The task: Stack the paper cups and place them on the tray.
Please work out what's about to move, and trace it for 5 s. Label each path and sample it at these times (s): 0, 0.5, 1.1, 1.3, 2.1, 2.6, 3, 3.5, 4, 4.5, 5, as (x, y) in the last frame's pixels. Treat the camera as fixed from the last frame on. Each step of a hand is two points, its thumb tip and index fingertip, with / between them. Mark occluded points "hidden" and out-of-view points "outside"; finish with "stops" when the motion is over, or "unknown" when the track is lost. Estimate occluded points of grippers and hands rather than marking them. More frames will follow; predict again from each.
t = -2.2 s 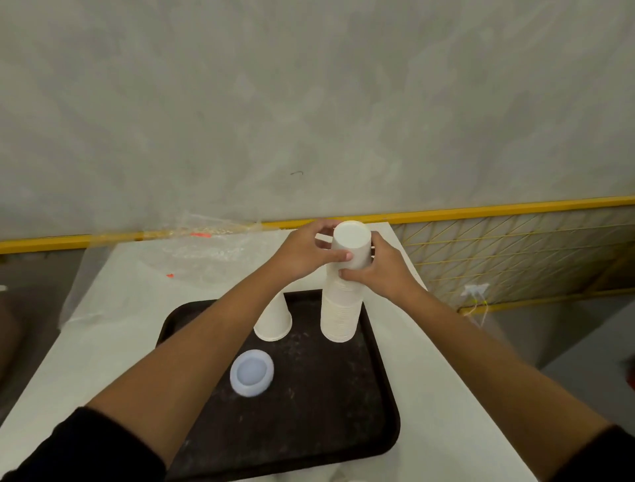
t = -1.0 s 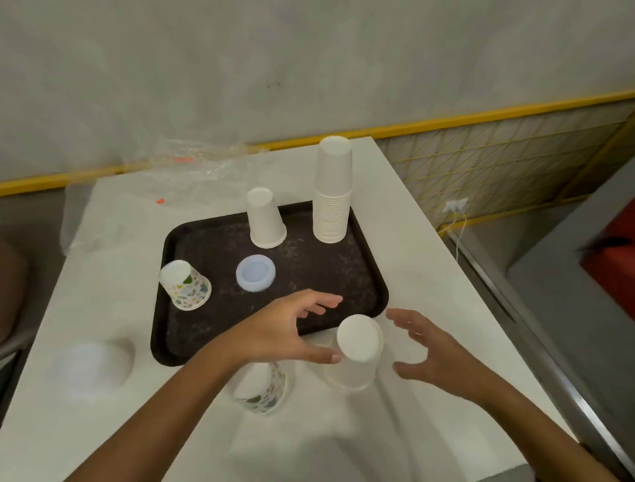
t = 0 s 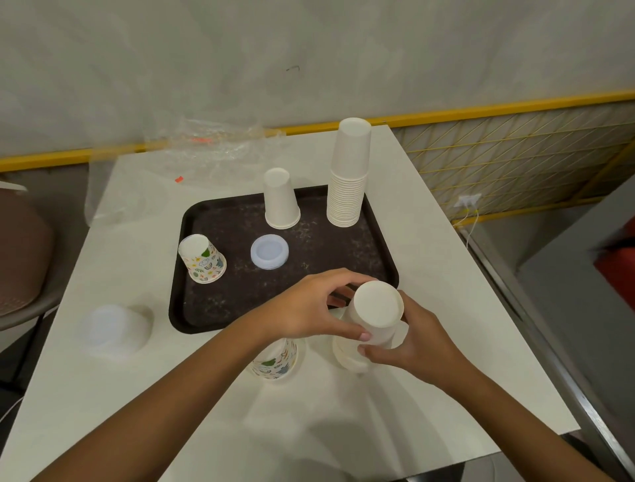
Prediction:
stack of white paper cups: (370, 322) (349, 230) (273, 137) (272, 148) (276, 184) stops
patterned paper cups: (275, 359) (275, 359) (275, 359) (275, 359) (275, 359) (275, 359) (273, 344) (268, 335) (241, 302) (168, 216) (195, 242)
left hand: (371, 334)/(385, 280) (354, 229)/(361, 168) (267, 126)/(262, 83) (263, 136)/(254, 104) (252, 203)/(253, 188) (239, 339)/(230, 305) (280, 368)/(266, 315) (271, 358)/(258, 309) (228, 329)/(234, 272) (158, 230)/(154, 184) (188, 252)/(188, 219)
right hand: (355, 347)/(368, 290) (333, 254)/(347, 185) (254, 144)/(269, 98) (253, 151)/(269, 114) (271, 204)/(290, 172) (307, 337)/(293, 297) (265, 374)/(261, 318) (258, 366)/(255, 310) (222, 333)/(234, 276) (156, 240)/(172, 196) (188, 260)/(199, 227)

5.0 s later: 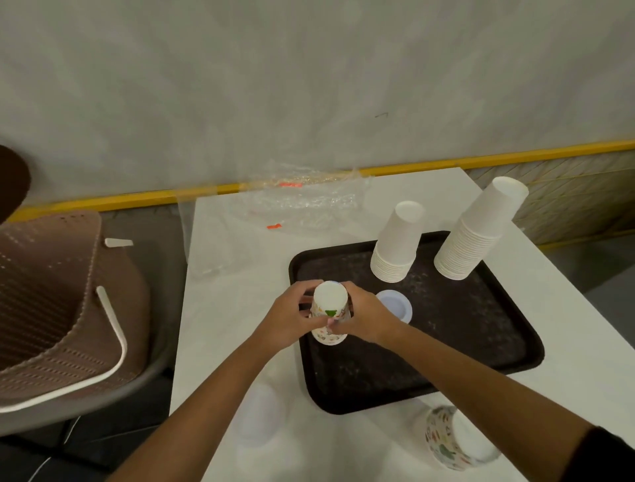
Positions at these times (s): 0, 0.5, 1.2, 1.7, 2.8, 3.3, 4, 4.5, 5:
patterned paper cups: (329, 305) (333, 319) (333, 319) (333, 319) (333, 319) hidden hidden hidden hidden
patterned paper cups: (461, 436) (461, 436) (461, 436) (463, 432) (357, 280) (331, 305) (344, 329) stops
left hand: (333, 320)/(323, 280) (327, 326)/(317, 291) (460, 468)/(441, 394) (479, 462)/(459, 396) (363, 295)/(348, 247) (336, 313)/(320, 276) (373, 383)/(359, 343) (462, 467)/(440, 400) (471, 460)/(450, 402)
right hand: (326, 326)/(328, 286) (376, 317)/(375, 283) (472, 466)/(452, 388) (458, 462)/(442, 397) (348, 310)/(342, 256) (326, 329)/(322, 286) (426, 339)/(416, 306) (473, 479)/(440, 404) (444, 466)/(429, 399)

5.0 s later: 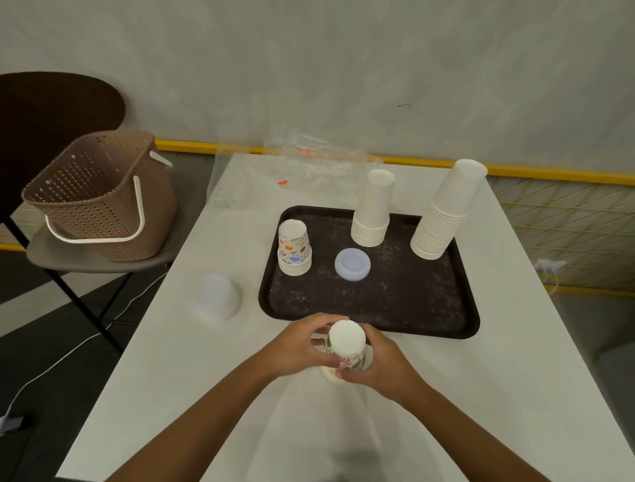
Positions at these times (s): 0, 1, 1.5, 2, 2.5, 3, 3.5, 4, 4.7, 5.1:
patterned paper cups: (346, 345) (297, 220) (290, 224) (289, 239) (289, 239) (289, 239) (289, 239) (289, 239) (289, 239) hidden
patterned paper cups: hidden (346, 352) (346, 352) (346, 352) (346, 352) (343, 349) (341, 342) (321, 287) (287, 207) (289, 229)
left hand: (348, 360)/(350, 318) (298, 233)/(303, 193) (290, 230)/(289, 202) (281, 242)/(273, 213) (313, 321)/(315, 291) (339, 362)/(337, 318) (339, 350)/(340, 312) (321, 288)/(325, 252) (285, 212)/(284, 181) (289, 233)/(280, 204)
right hand: (331, 364)/(345, 323) (285, 247)/(297, 205) (282, 244)/(295, 214) (308, 257)/(322, 228) (366, 322)/(368, 295) (343, 378)/(346, 328) (329, 362)/(338, 318) (312, 307)/(316, 266) (278, 225)/(289, 189) (283, 249)/(298, 218)

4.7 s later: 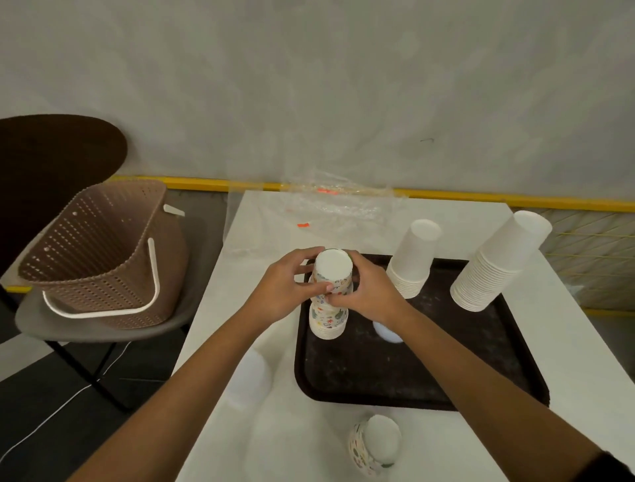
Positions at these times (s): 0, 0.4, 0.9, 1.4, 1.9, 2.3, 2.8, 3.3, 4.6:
patterned paper cups: (332, 276) (329, 295) (333, 303) (333, 303) (333, 303) (333, 303) (333, 303) hidden hidden
patterned paper cups: (376, 443) (376, 443) (376, 443) (376, 443) (374, 438) (368, 352) (338, 267) (329, 298) (329, 298)
left hand: (333, 284)/(327, 245) (332, 302)/(316, 265) (331, 363)/(325, 333) (375, 471)/(365, 408) (377, 457)/(365, 404) (368, 372)/(362, 320) (336, 272)/(330, 238) (326, 300)/(317, 271) (216, 366)/(217, 358)
right hand: (322, 296)/(329, 251) (321, 316)/(333, 275) (378, 371)/(381, 331) (396, 474)/(389, 410) (372, 469)/(372, 407) (364, 384)/(366, 325) (330, 286)/(339, 239) (324, 314)/(333, 277) (260, 369)/(269, 356)

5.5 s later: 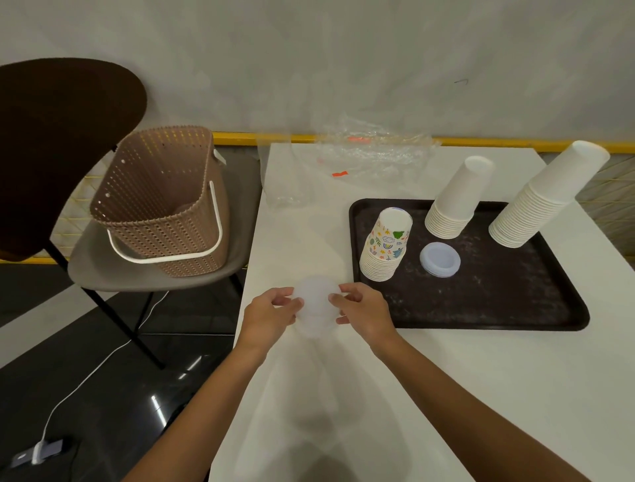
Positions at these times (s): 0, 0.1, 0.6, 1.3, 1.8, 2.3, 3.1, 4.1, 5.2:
translucent plastic lids: (316, 300) (330, 299) (429, 300) (445, 252) (444, 254) (444, 254) (444, 254) (444, 254) hidden
translucent plastic lids: hidden hidden (315, 313) (315, 313) (315, 313) (315, 313) (311, 311) (369, 306) (448, 247)
left hand: (299, 296)/(293, 288) (312, 293)/(306, 285) (420, 296)/(409, 285) (438, 246)/(421, 238) (444, 266)/(430, 258) (390, 309)/(391, 302) (298, 311)/(287, 304) (353, 301)/(347, 292) (438, 243)/(421, 235)
right hand: (331, 293)/(339, 284) (346, 293)/(350, 285) (443, 295)/(444, 290) (458, 252)/(454, 248) (469, 258)/(467, 253) (429, 296)/(424, 291) (322, 305)/(332, 296) (384, 301)/(384, 295) (464, 243)/(459, 240)

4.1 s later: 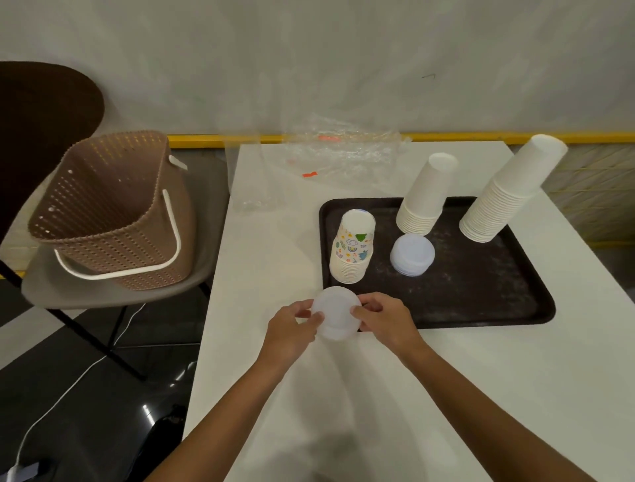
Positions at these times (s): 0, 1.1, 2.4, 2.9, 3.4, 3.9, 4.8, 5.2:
translucent plastic lids: (336, 311) (417, 245) (418, 248) (418, 248) (418, 248) (418, 248) hidden hidden
translucent plastic lid: hidden (289, 320) (289, 320) (280, 320) (293, 321) (395, 302) (419, 239) (418, 240)
left hand: (319, 307)/(315, 297) (407, 243)/(391, 234) (271, 317)/(269, 307) (269, 328)/(259, 329) (273, 331)/(269, 316) (381, 306)/(373, 289) (407, 239)/(393, 228) (407, 238)/(388, 228)
right hand: (352, 305)/(352, 298) (433, 241)/(429, 237) (319, 314)/(321, 305) (290, 318)/(298, 316) (311, 322)/(315, 310) (413, 302)/(412, 294) (438, 235)/(433, 231) (436, 233)/(437, 233)

